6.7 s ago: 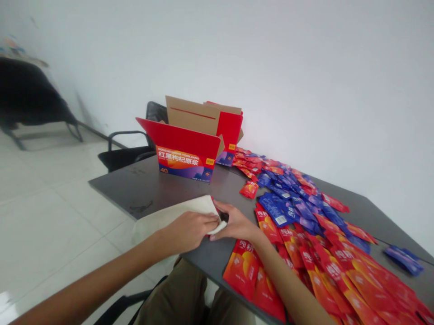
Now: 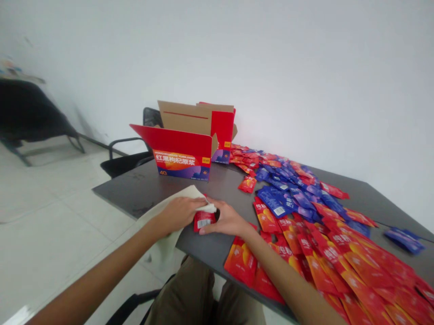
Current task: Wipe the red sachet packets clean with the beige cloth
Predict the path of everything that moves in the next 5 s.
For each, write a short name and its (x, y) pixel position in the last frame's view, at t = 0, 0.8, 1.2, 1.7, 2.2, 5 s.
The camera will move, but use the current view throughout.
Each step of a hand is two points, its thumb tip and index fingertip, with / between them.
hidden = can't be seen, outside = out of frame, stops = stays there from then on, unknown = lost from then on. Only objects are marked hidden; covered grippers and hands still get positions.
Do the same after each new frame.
beige cloth: (171, 217) (169, 216) (172, 216) (171, 214) (171, 218) (150, 210)
left hand: (196, 218)/(209, 210) (198, 221)/(211, 214) (198, 223)/(212, 217) (198, 221)/(211, 214) (197, 223)/(211, 216) (167, 202)/(169, 195)

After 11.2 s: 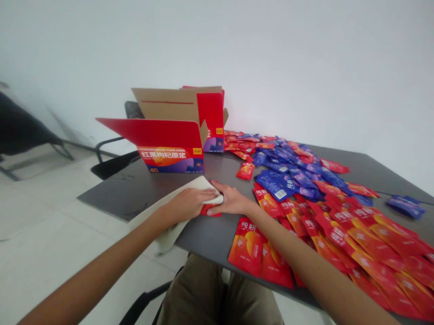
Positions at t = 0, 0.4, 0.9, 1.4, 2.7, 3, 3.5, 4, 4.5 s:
beige cloth: (173, 206) (174, 201) (164, 217) (170, 207) (163, 217) (165, 214) (169, 210) (170, 211) (165, 218)

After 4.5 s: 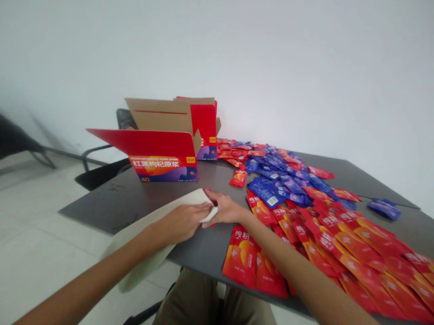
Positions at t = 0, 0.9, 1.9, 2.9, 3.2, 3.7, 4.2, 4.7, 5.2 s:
beige cloth: (157, 227) (162, 219) (164, 216) (165, 218) (165, 218) (161, 225) (165, 220) (162, 223) (164, 225)

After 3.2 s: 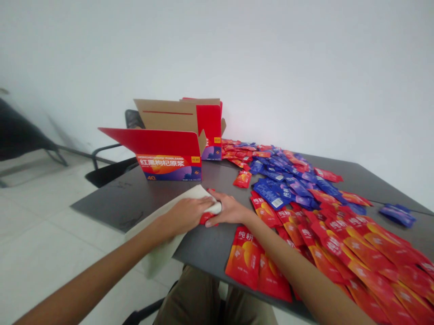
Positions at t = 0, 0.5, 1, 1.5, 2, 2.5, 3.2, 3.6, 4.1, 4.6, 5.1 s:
beige cloth: (168, 219) (164, 226) (168, 221) (164, 224) (166, 226) (165, 222) (144, 223) (143, 225) (144, 225) (143, 224) (158, 225)
red sachet: (208, 213) (207, 216) (208, 216) (206, 212) (206, 212) (206, 211) (203, 209) (204, 202) (214, 207) (204, 214) (205, 218)
left hand: (199, 212)/(212, 204) (200, 213)/(213, 205) (201, 213)/(213, 205) (199, 210)/(211, 203) (203, 215)/(216, 207) (200, 210)/(211, 202) (168, 202)/(175, 195) (166, 204)/(174, 196) (166, 204)/(174, 196) (169, 205)/(178, 197) (190, 220)/(206, 208)
right hand: (206, 228)/(205, 192) (206, 229)/(205, 192) (206, 229)/(206, 192) (206, 228)/(204, 192) (207, 229)/(203, 195) (206, 228)/(204, 193) (193, 232)/(201, 191) (200, 221)/(202, 200) (217, 203)/(217, 186) (215, 220)/(212, 193) (209, 232)/(202, 198)

